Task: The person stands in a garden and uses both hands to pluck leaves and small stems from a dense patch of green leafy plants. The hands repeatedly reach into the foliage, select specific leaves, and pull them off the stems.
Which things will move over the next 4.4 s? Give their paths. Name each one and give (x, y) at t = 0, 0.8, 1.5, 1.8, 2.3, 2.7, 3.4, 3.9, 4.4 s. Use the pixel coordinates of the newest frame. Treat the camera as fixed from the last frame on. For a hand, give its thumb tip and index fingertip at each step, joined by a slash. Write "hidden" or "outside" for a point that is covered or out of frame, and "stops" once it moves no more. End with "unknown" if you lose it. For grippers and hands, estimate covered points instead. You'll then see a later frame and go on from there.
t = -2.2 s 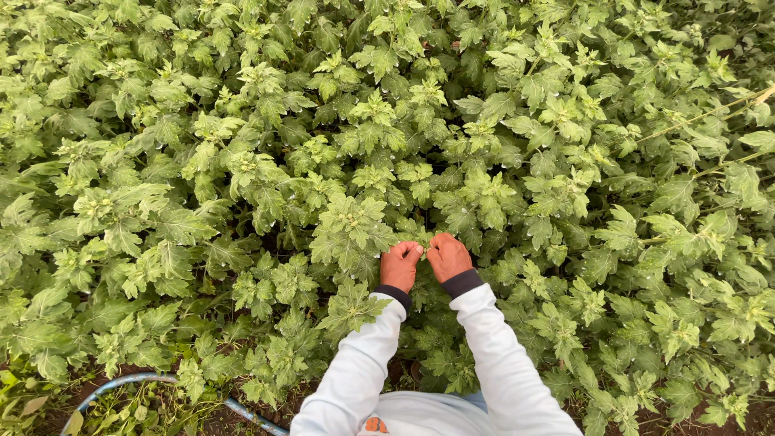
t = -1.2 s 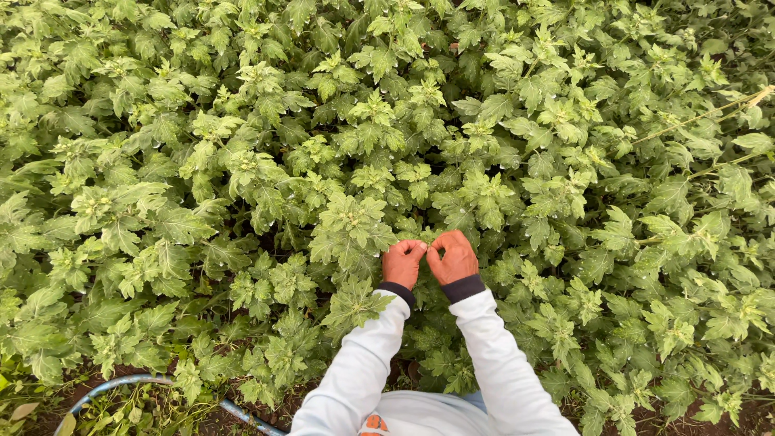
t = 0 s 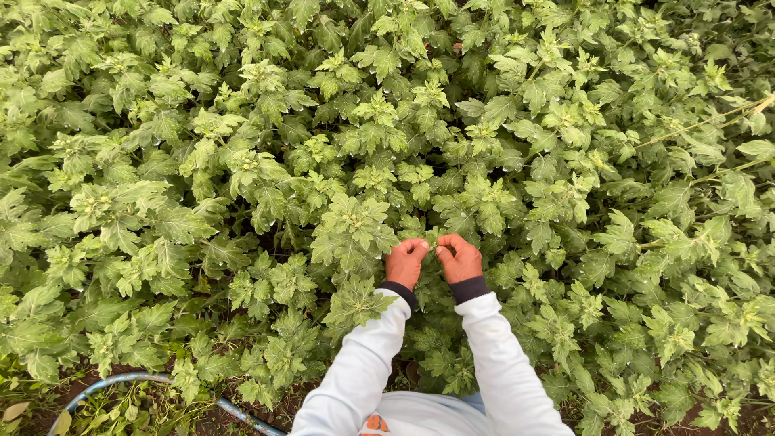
small-leaved green plant shoot: (431, 243) (431, 243) (432, 243) (431, 243) (430, 243) (429, 242) (426, 242) (423, 240) (416, 238)
left hand: (427, 245)/(427, 245) (430, 251)/(426, 247) (429, 247)/(426, 249) (428, 246)/(425, 249) (429, 249)/(426, 249) (428, 247)/(425, 248) (424, 250)/(422, 246) (416, 251)/(417, 247) (410, 250)/(409, 248)

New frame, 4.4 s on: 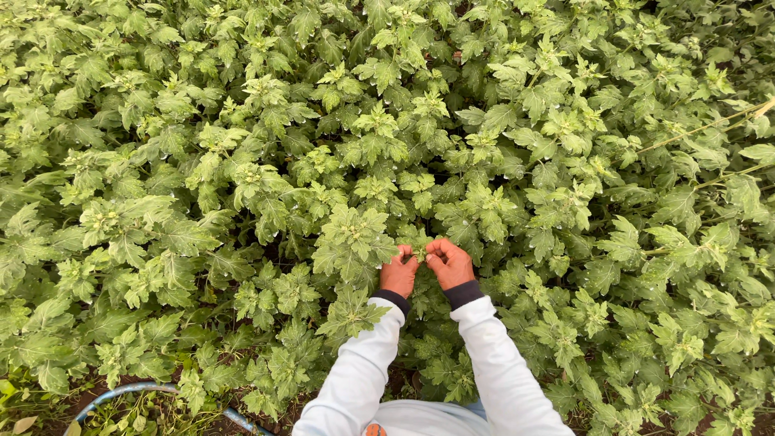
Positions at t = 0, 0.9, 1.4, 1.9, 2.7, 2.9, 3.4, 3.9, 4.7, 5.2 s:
small-leaved green plant shoot: (419, 248) (424, 249) (424, 231) (424, 231) hidden hidden hidden hidden hidden hidden
leafy green stem with buds: (490, 206) (490, 206) (490, 206) (491, 153) (463, 220) (464, 221) (458, 225) stops
left hand: (414, 259)/(413, 257) (419, 260)/(421, 258) (416, 251)/(416, 248) (442, 263)/(434, 240) (467, 232)/(458, 224) (465, 230)/(459, 224) (455, 229)/(453, 234) (450, 227)/(451, 232) stops
right hand: (431, 256)/(428, 250) (435, 261)/(431, 254) (450, 225)/(446, 222) (482, 162)/(497, 140) (465, 234)/(464, 227) (465, 237)/(464, 232) (466, 229)/(469, 224) (461, 231)/(465, 228) stops

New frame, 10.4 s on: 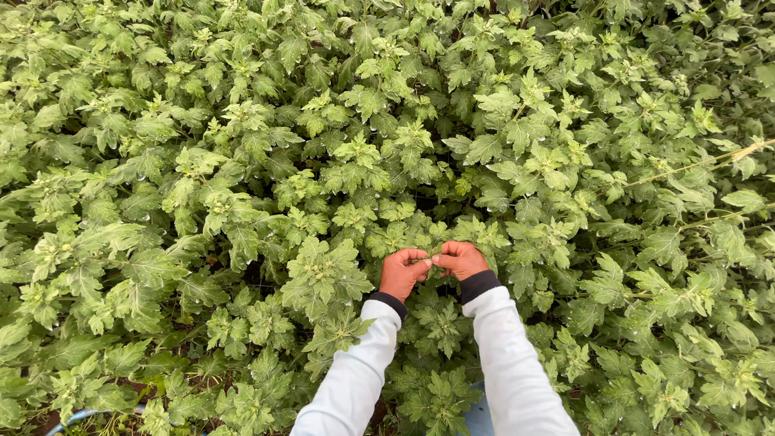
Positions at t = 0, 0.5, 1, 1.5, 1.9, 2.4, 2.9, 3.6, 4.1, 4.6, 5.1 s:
leafy green stem with buds: (431, 252) (432, 249) (432, 245) (427, 247) (468, 243) stops
tall broad-leaved green stem: (322, 272) (322, 272) (322, 272) (322, 272) (322, 272) (322, 272) (322, 278) (307, 330) (313, 330) (307, 339) (302, 348)
left hand: (431, 262)/(426, 255) (430, 260)/(426, 255) (419, 252)/(418, 249) (418, 260)/(412, 249) (392, 272)/(387, 262) (421, 430)/(439, 413) (252, 343)/(255, 325) (306, 354)/(300, 344) (304, 346)/(294, 355) (313, 343)/(308, 351) (307, 346)/(297, 361)
right hand: (433, 259)/(440, 258) (433, 260)/(433, 253) (446, 252)/(448, 240) (427, 259)/(431, 263) (431, 266)/(430, 257) (319, 304)/(348, 295) (339, 292)/(339, 277) (316, 339)/(337, 358) (345, 329)/(346, 316) (326, 354)/(314, 352) (313, 377)/(323, 357)

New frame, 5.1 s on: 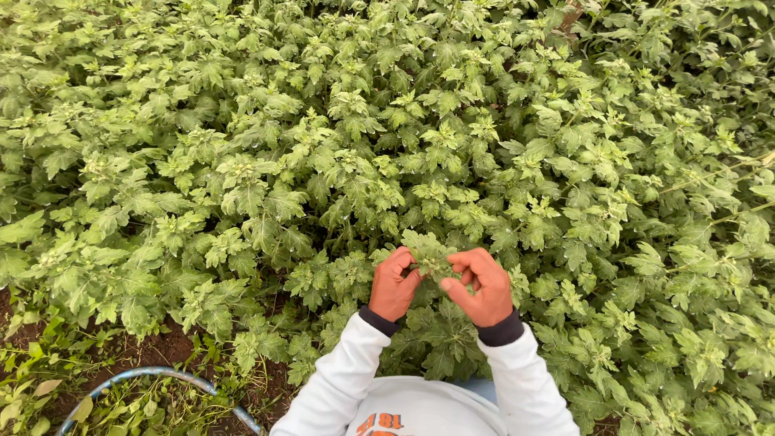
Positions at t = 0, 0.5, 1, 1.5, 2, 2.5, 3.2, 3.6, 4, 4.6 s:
tall broad-leaved green stem: (429, 258) (426, 260) (426, 261) (433, 254) (437, 254) (429, 252) (405, 240) (403, 255) (412, 258) (413, 254)
left hand: (426, 262)/(417, 274) (435, 266)/(434, 271) (431, 270)/(433, 266) (441, 263)/(439, 259) (440, 265)/(439, 264) (438, 258)/(438, 254) (407, 250)/(406, 249) (405, 260)/(406, 254) (413, 269)/(413, 259) (412, 264)/(414, 258)
right hand: (442, 276)/(449, 262) (442, 266)/(441, 264) (443, 267)/(443, 275) (443, 276)/(443, 269) (443, 269)/(442, 271) (442, 262)/(445, 268) (420, 268)/(426, 264) (419, 272)/(420, 276) (416, 258)/(415, 263) (434, 269)/(428, 265)

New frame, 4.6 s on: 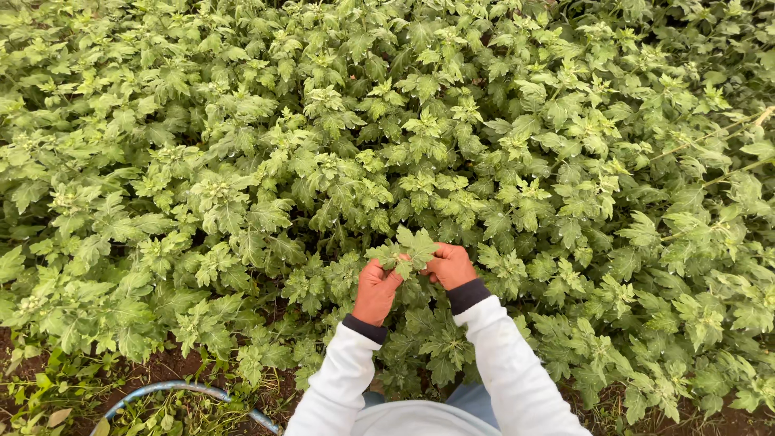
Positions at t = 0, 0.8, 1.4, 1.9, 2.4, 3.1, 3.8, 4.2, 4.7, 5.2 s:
tall broad-leaved green stem: (404, 252) (426, 254) (424, 263) (393, 247) (365, 232) (371, 239) (374, 241) (385, 238) (386, 238) (365, 228)
left hand: (404, 264)/(405, 257) (422, 262)/(409, 278) (423, 275)/(425, 277) (387, 256)/(393, 254) (353, 235)/(360, 236) (357, 239)/(366, 242) (360, 241)/(367, 241) (373, 245)/(378, 246) (372, 248)/(375, 250) (347, 226)/(355, 224)
right hand: (427, 264)/(420, 261) (428, 387)/(417, 355) (428, 304)/(431, 286) (405, 262)/(407, 278) (383, 266)/(394, 264) (392, 271)/(399, 277) (387, 266)/(385, 265) (389, 270)/(392, 282) (395, 269)/(400, 275) (405, 258)/(402, 261)

